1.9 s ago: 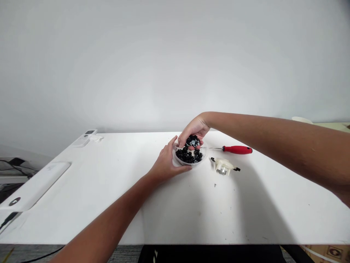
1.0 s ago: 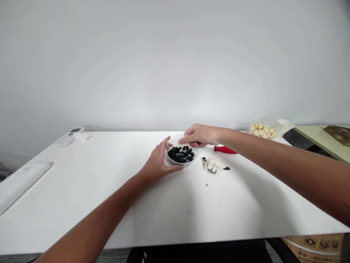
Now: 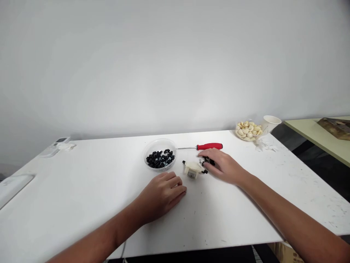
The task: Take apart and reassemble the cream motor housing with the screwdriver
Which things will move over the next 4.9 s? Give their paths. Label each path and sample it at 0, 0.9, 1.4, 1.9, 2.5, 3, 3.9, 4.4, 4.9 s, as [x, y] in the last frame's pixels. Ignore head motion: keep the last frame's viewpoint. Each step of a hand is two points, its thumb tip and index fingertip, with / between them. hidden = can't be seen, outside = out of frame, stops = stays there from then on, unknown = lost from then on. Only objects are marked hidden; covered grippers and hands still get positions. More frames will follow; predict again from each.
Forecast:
cream motor housing: [192, 169] [192, 169] [195, 183] [193, 200] [190, 198] [191, 193] stops
handful of small black parts: [208, 161] [208, 164] [209, 165] hidden hidden [222, 159] hidden hidden hidden
left hand: [184, 192]/[184, 194] [166, 156]/[165, 158] [186, 188]/[193, 182] [188, 207]/[191, 199] [186, 203]/[188, 195] [188, 214]/[189, 188] [172, 181]/[179, 177] unknown
right hand: [207, 162]/[199, 156] [203, 165]/[205, 165] [205, 164]/[208, 168] [197, 144]/[205, 153] [167, 132]/[172, 143] [211, 158]/[222, 163] [200, 156]/[207, 164] [209, 144]/[221, 151] [208, 141]/[220, 149]

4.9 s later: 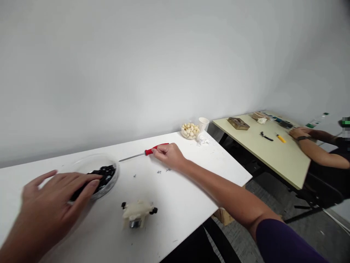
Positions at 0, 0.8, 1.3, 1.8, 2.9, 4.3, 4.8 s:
cream motor housing: [137, 213] [137, 213] [137, 213] [137, 213] [137, 213] [166, 173] [230, 139]
small black plastic fitting: hidden hidden hidden hidden hidden [105, 181] [132, 188]
small black plastic fitting: hidden hidden hidden hidden hidden [99, 192] [129, 196]
left hand: [97, 184]/[99, 181] [11, 214]/[48, 171] [41, 203]/[67, 175] [54, 192]/[68, 174] [65, 192]/[81, 182] [97, 186]/[92, 198] [125, 192]/[123, 200]
right hand: [154, 150]/[166, 155] [56, 163]/[92, 159] [118, 165]/[139, 162] [152, 175]/[164, 178] [144, 181]/[154, 180] [169, 173]/[164, 177] [232, 137]/[232, 141]

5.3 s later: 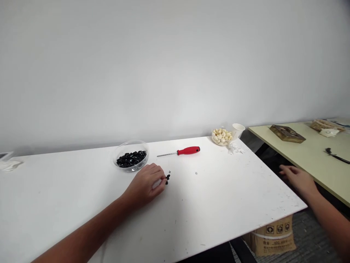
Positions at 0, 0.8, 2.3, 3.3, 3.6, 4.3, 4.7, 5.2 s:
red-handled screwdriver: [183, 151] [183, 153] [198, 154] [194, 155] stops
small black plastic fitting: [168, 177] [163, 169] [160, 166] [159, 168] [158, 167] [158, 166] stops
left hand: [163, 180]/[162, 185] [161, 171]/[166, 165] [160, 167]/[165, 163] [161, 170]/[163, 169] [161, 169]/[162, 167] [160, 168]/[161, 166] [159, 166]/[160, 163] [158, 165]/[161, 162]
right hand: [279, 162]/[284, 169] [190, 157]/[187, 150] [206, 142]/[202, 148] [203, 142]/[199, 149] [202, 143]/[198, 148] [203, 143]/[198, 148] [200, 147]/[201, 146] [204, 146]/[202, 147]

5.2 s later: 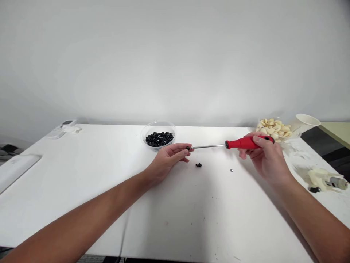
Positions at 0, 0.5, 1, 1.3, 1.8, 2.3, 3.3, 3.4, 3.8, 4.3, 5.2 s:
right hand: [253, 137]/[248, 138] [255, 137]/[249, 140] [253, 138]/[248, 140] [253, 139]/[248, 138] [251, 139]/[247, 139] [250, 138]/[245, 140] [249, 141]/[246, 143] [248, 138]/[248, 146] stops

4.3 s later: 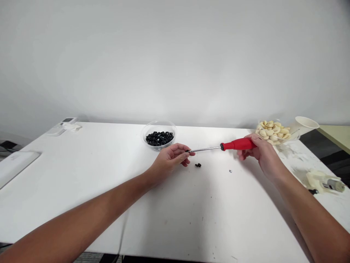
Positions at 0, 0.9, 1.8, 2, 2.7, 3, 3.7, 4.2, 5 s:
red-handled screwdriver: [229, 145] [230, 146] [219, 164] [241, 147] [229, 148] stops
right hand: [251, 136]/[245, 145] [249, 139]/[248, 146] [235, 141]/[233, 147] [254, 131]/[244, 142] [243, 145]/[243, 146] [240, 147]/[241, 147] [241, 145]/[242, 148] [242, 144]/[245, 149] [247, 140]/[250, 152]

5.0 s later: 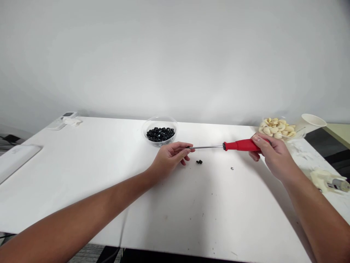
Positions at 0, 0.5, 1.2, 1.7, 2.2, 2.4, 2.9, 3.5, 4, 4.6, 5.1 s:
red-handled screwdriver: [231, 146] [230, 144] [230, 143] [230, 145] [230, 145] [230, 145] [229, 144] [230, 144] [229, 143] [228, 144] [236, 139]
right hand: [251, 137]/[252, 150] [247, 140]/[247, 143] [253, 136]/[251, 140] [248, 136]/[250, 149] [249, 138]/[249, 144] [247, 137]/[249, 148] [248, 136]/[245, 146] [247, 136]/[245, 143] [243, 138]/[243, 147] [243, 139]/[244, 145] [251, 134]/[250, 138]

